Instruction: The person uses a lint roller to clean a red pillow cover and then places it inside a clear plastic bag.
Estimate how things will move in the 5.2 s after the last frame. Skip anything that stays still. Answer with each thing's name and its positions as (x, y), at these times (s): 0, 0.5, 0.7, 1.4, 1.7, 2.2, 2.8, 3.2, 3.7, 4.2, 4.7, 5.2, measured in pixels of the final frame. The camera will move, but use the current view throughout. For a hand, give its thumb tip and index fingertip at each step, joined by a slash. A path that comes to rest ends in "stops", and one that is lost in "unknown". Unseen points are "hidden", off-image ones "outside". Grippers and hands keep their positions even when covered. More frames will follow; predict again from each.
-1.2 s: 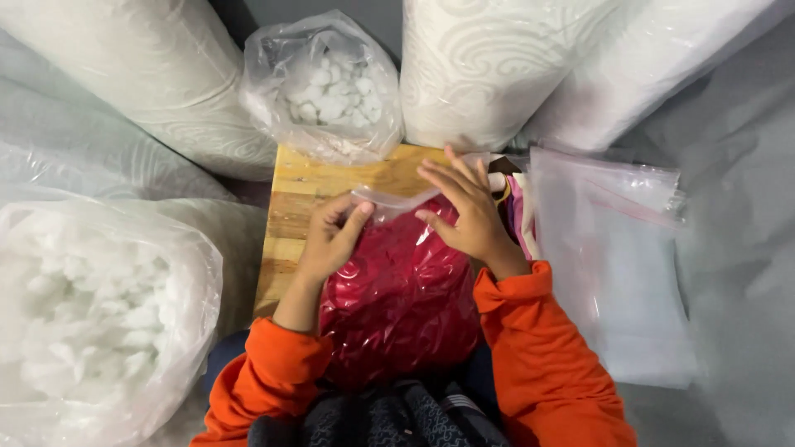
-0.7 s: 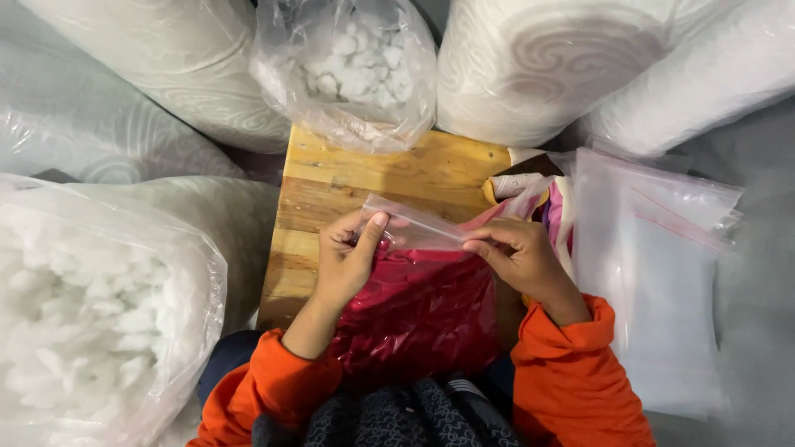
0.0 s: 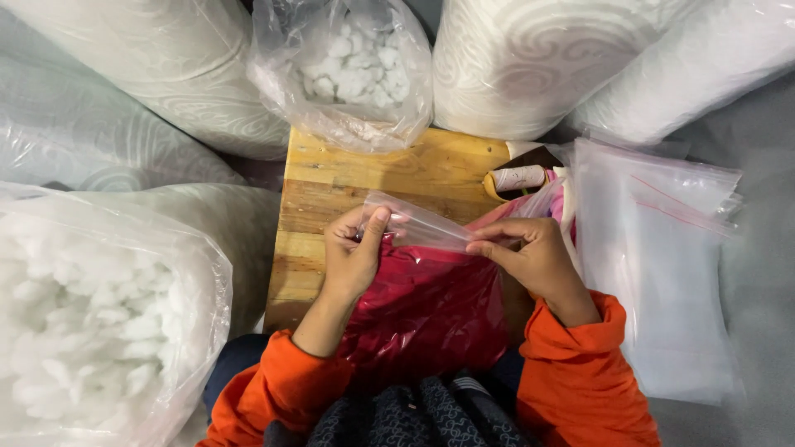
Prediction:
red pillow cover in clear zip bag: (425, 302) (427, 308) (427, 313) (431, 311) (432, 324) (435, 310) (428, 285) (431, 281) (432, 276) (426, 265) (421, 267) (428, 274)
left hand: (388, 205)/(400, 212) (389, 218)/(397, 224) (415, 232)/(404, 223) (418, 231)/(415, 225) (427, 253)/(424, 248) (384, 237)/(380, 232) (345, 199)/(347, 197) (350, 189)/(348, 192) (350, 190)/(347, 190) (430, 244)/(409, 198) (426, 241)/(411, 203) (379, 247)/(348, 215)
right hand: (469, 247)/(469, 239) (459, 242)/(458, 242) (455, 250)/(450, 251) (448, 256)/(450, 239) (449, 260)/(449, 260) (502, 225)/(506, 227) (561, 199)/(564, 202) (552, 201)/(551, 202) (539, 197)/(543, 196) (443, 253)/(454, 215) (439, 245)/(443, 210) (479, 266)/(512, 232)

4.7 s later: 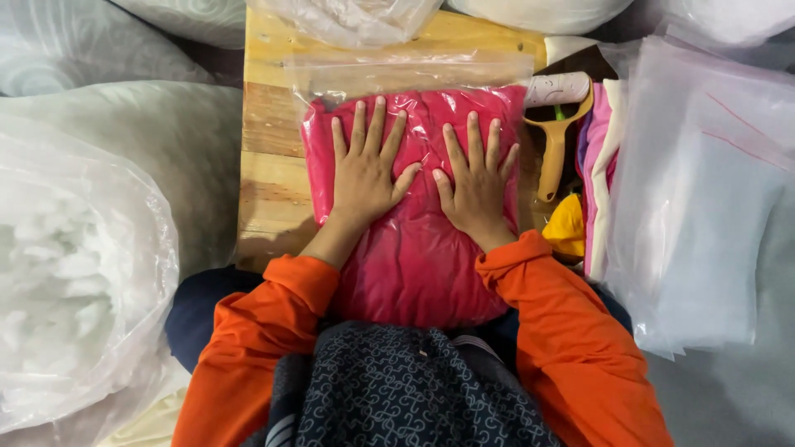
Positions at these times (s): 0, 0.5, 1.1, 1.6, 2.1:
red pillow cover in clear zip bag: (412, 196) (418, 207) (284, 311) outside outside
left hand: (420, 165)/(404, 113) (357, 173)/(314, 130) outside/(43, 424) outside outside
right hand: (436, 170)/(447, 125) (483, 199)/(530, 158) (451, 296)/(458, 235) outside (208, 438)/(172, 426)

